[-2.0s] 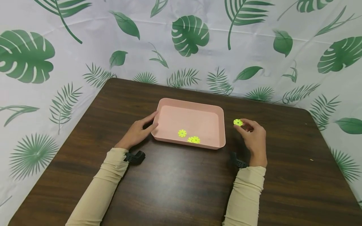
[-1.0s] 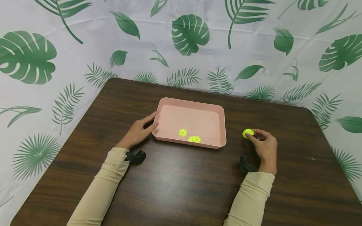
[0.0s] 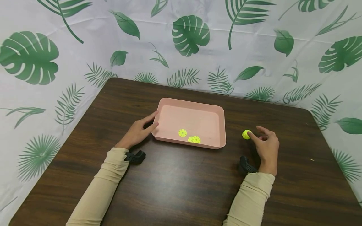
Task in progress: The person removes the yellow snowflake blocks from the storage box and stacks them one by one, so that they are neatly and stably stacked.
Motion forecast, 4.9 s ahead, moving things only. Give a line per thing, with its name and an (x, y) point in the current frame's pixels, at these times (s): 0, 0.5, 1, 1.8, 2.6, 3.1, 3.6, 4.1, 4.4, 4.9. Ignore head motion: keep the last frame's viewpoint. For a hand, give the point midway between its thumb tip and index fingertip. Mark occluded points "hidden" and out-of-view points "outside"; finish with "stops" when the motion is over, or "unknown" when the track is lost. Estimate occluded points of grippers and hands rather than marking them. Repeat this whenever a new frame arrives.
yellow snowflake block: (183, 133) (183, 133) (183, 133) (183, 133) (181, 131) (181, 131) (187, 127) (229, 118) (250, 125) (250, 132)
right hand: (253, 129) (236, 119) (197, 125) (183, 133) (182, 132) (182, 132) (188, 128) (230, 119) (251, 124) (252, 131)

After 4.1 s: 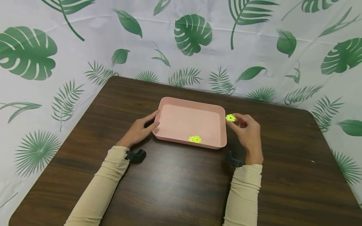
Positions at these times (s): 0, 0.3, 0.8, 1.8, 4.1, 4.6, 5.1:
yellow snowflake block: (231, 118) (251, 126) (251, 132) stops
yellow snowflake block: (197, 139) (197, 139) (197, 139) (197, 139) (194, 133) (194, 131) (194, 128)
right hand: (231, 119) (252, 125) (254, 132) (252, 133) (193, 135) (194, 132) (195, 129)

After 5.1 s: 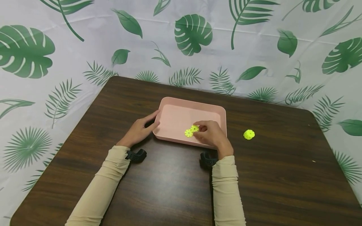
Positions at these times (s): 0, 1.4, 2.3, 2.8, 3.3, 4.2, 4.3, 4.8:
yellow snowflake block: (195, 129) (188, 129) (189, 129) (220, 115) (260, 130) (251, 132) stops
right hand: (195, 130) (188, 132) (189, 130) (220, 117) (259, 129) (252, 131) stops

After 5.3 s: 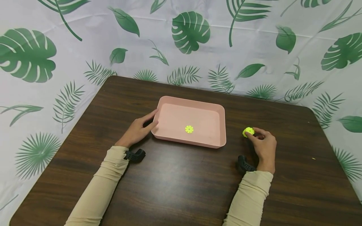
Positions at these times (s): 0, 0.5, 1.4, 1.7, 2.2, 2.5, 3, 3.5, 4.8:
yellow snowflake block: (189, 129) (189, 129) (189, 128) (189, 128) (188, 127) (188, 128) (209, 115) (252, 124) (250, 130)
right hand: (252, 130) (243, 117) (189, 130) (189, 130) (188, 128) (188, 129) (209, 117) (251, 123) (253, 128)

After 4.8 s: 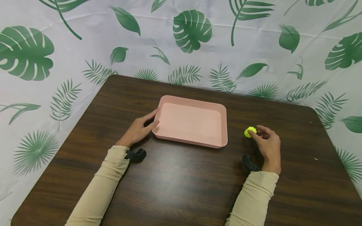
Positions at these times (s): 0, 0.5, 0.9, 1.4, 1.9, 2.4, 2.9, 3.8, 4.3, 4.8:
right hand: (254, 128) (249, 131) (248, 132) stops

